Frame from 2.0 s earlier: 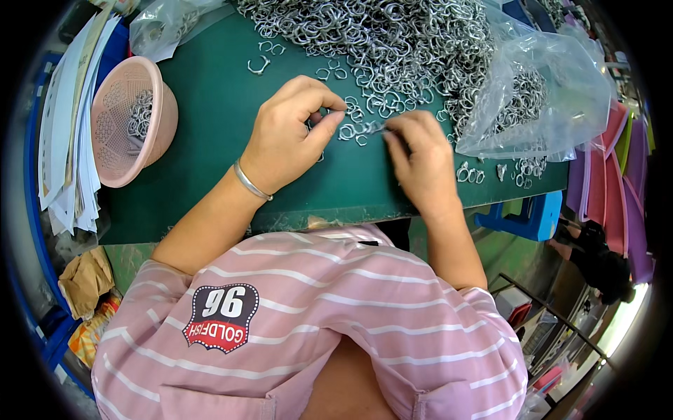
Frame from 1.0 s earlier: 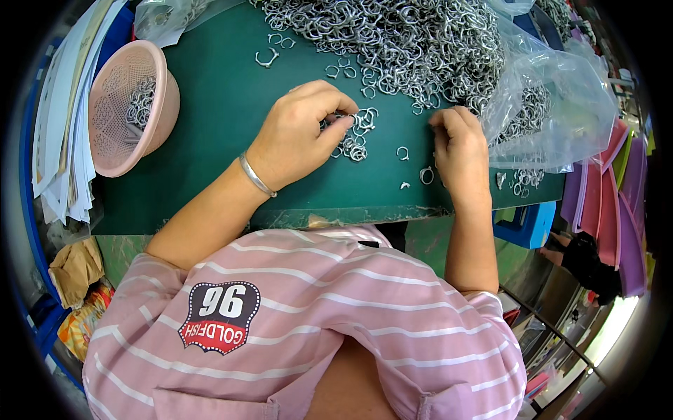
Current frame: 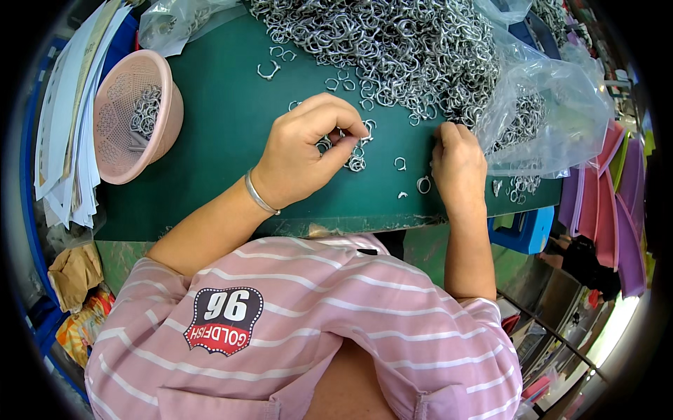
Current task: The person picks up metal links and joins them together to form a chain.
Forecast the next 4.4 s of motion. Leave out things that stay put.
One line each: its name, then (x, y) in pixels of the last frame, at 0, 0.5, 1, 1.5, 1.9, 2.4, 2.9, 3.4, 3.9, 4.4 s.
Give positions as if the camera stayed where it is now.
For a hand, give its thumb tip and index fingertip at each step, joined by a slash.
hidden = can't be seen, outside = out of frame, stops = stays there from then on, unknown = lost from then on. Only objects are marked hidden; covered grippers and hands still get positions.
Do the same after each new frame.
small bunch of silver metal links: (364, 138) (362, 135) (371, 145) (371, 143) (359, 126) (324, 88) (312, 75) (346, 113) (330, 92) (323, 84)
left hand: (350, 138)/(359, 133) (349, 136)/(356, 127) (359, 144)/(362, 131) (360, 146)/(362, 129) (349, 128)/(353, 118) (323, 91)/(318, 83) (309, 79)/(307, 68) (339, 118)/(342, 104) (327, 96)/(326, 84) (318, 86)/(316, 75)
right hand: (443, 142)/(445, 138) (433, 140)/(434, 136) (391, 145)/(407, 132) (381, 144)/(397, 141) (387, 118)/(383, 108) (360, 89)/(359, 85) (360, 90)/(352, 83) (368, 101)/(369, 84) (371, 99)/(371, 91) (348, 119)/(346, 113)

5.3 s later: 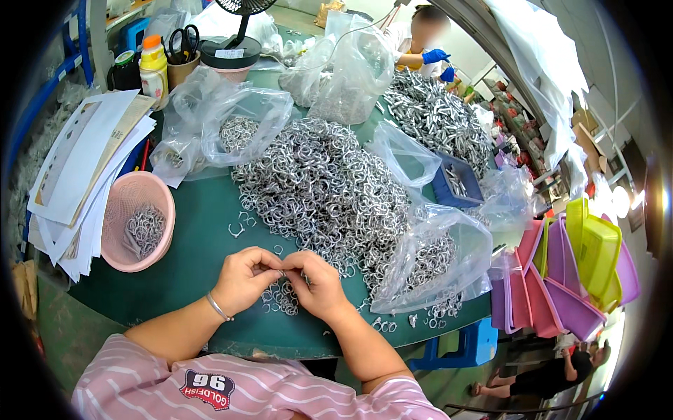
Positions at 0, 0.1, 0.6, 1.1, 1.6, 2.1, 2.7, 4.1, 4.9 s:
small bunch of silver metal links: (282, 272) (282, 268) (278, 263) (278, 261) (281, 264) (278, 270) (264, 254) (267, 258) (269, 258)
left hand: (278, 273)/(278, 268) (277, 272)/(279, 266) (276, 266)/(281, 261) (274, 264)/(278, 258) (277, 269)/(279, 260) (276, 269)/(277, 259) (265, 255)/(264, 248) (268, 260)/(266, 253) (270, 262)/(267, 255)
right hand: (289, 270)/(288, 265) (290, 271)/(290, 265) (308, 289)/(309, 281) (285, 312)/(287, 300) (287, 293)/(292, 283) (286, 274)/(286, 265) (284, 286)/(280, 281) (286, 276)/(285, 270) (276, 286)/(275, 280)

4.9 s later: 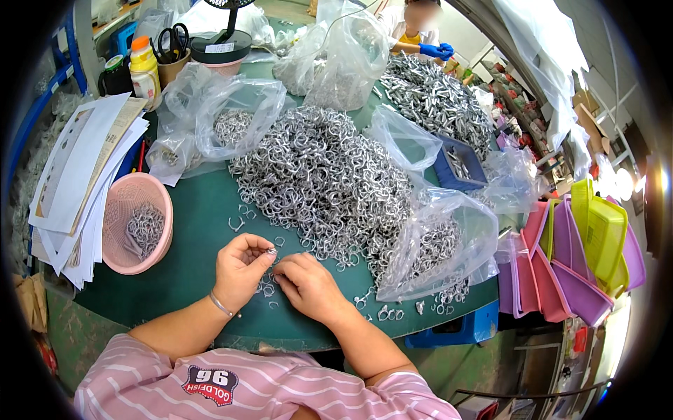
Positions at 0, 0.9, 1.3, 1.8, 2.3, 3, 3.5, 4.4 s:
small bunch of silver metal links: (271, 251) (280, 266) (286, 263) (275, 252) (260, 243) (253, 255) (252, 259) hidden
left hand: (273, 254)/(270, 248) (282, 266)/(280, 253) (282, 266)/(283, 255) (273, 255)/(277, 248) (257, 246)/(259, 237) (250, 257)/(248, 249) (250, 261)/(248, 254) (403, 189)/(404, 193)
right hand: (280, 278)/(279, 272) (287, 269)/(287, 261) (293, 263)/(295, 258) (352, 233)/(354, 227) (482, 132)/(482, 129) (429, 120)/(434, 124) (429, 120)/(430, 119) (443, 193)/(450, 186)

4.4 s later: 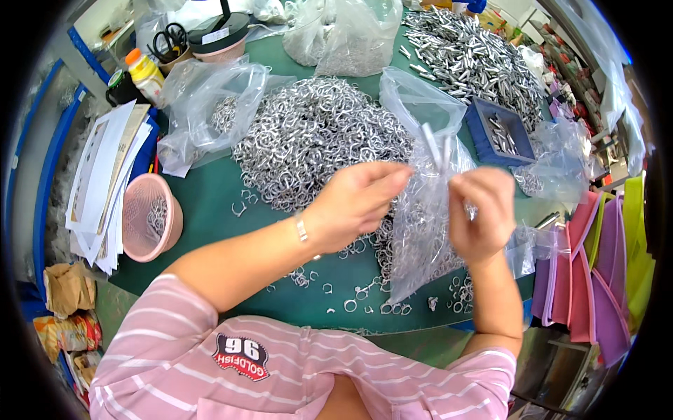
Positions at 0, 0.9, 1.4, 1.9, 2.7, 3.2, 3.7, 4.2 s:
pair of short metal tubes: (436, 149) (404, 156) (412, 165) (399, 149) (392, 162) (382, 220) (360, 272) (357, 281)
left hand: (400, 180)/(411, 181) (401, 173)/(399, 166) (405, 180)/(407, 176) (399, 162)/(402, 164) (386, 175)/(387, 162) (368, 218)/(388, 205) (350, 270)/(358, 259) (342, 278)/(360, 269)
right hand: (459, 185)/(463, 179) (438, 171)/(442, 155) (453, 137)/(451, 125) (430, 131)/(427, 119) (396, 173)/(409, 153) (384, 226)/(413, 210) (361, 276)/(385, 257) (358, 286)/(386, 269)

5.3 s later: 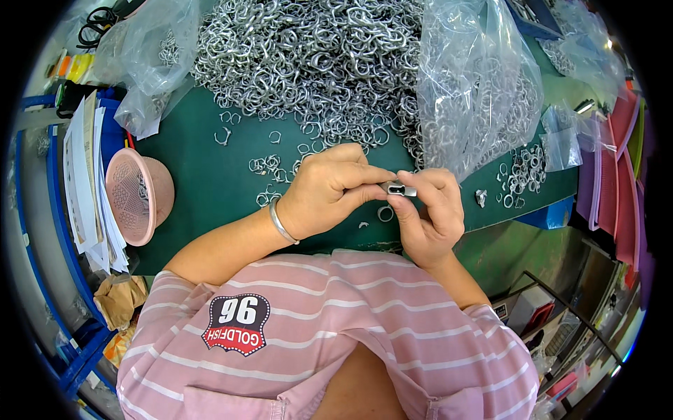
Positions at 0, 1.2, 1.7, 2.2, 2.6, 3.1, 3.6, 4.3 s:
pair of short metal tubes: (399, 189) (392, 191) (399, 188) (483, 112) (471, 105) (473, 97) (386, 153) (393, 158)
left hand: (378, 193)/(389, 175) (372, 190)/(386, 173) (373, 184)/(387, 164) (367, 117)/(367, 106) (355, 122)/(355, 109) (356, 122)/(358, 112) (378, 157)/(380, 129) (376, 156)/(384, 140)
right hand: (387, 195)/(405, 170) (386, 195)/(396, 179) (392, 192)/(406, 176) (461, 122)/(498, 108) (454, 114)/(479, 97) (457, 105)/(480, 91) (373, 159)/(386, 140) (376, 166)/(393, 147)

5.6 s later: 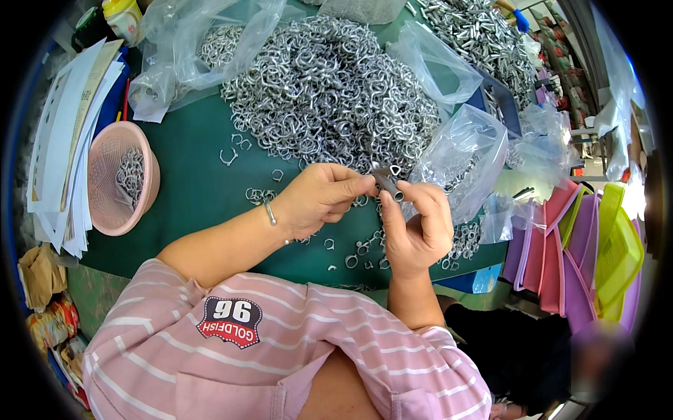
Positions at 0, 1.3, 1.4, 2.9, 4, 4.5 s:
pair of short metal tubes: (387, 183) (496, 56) (495, 55) (484, 73) (512, 54) hidden
left hand: (366, 176)/(368, 192) (328, 144)/(331, 159) (328, 144)/(330, 159) (335, 152)/(339, 166) (336, 153)/(340, 167) (340, 157)/(343, 170)
right hand: (381, 192)/(400, 185) (513, 54)/(511, 54) (511, 52)/(509, 53) (494, 65)/(494, 68) (525, 58)/(520, 55) (465, 2)/(490, 10)

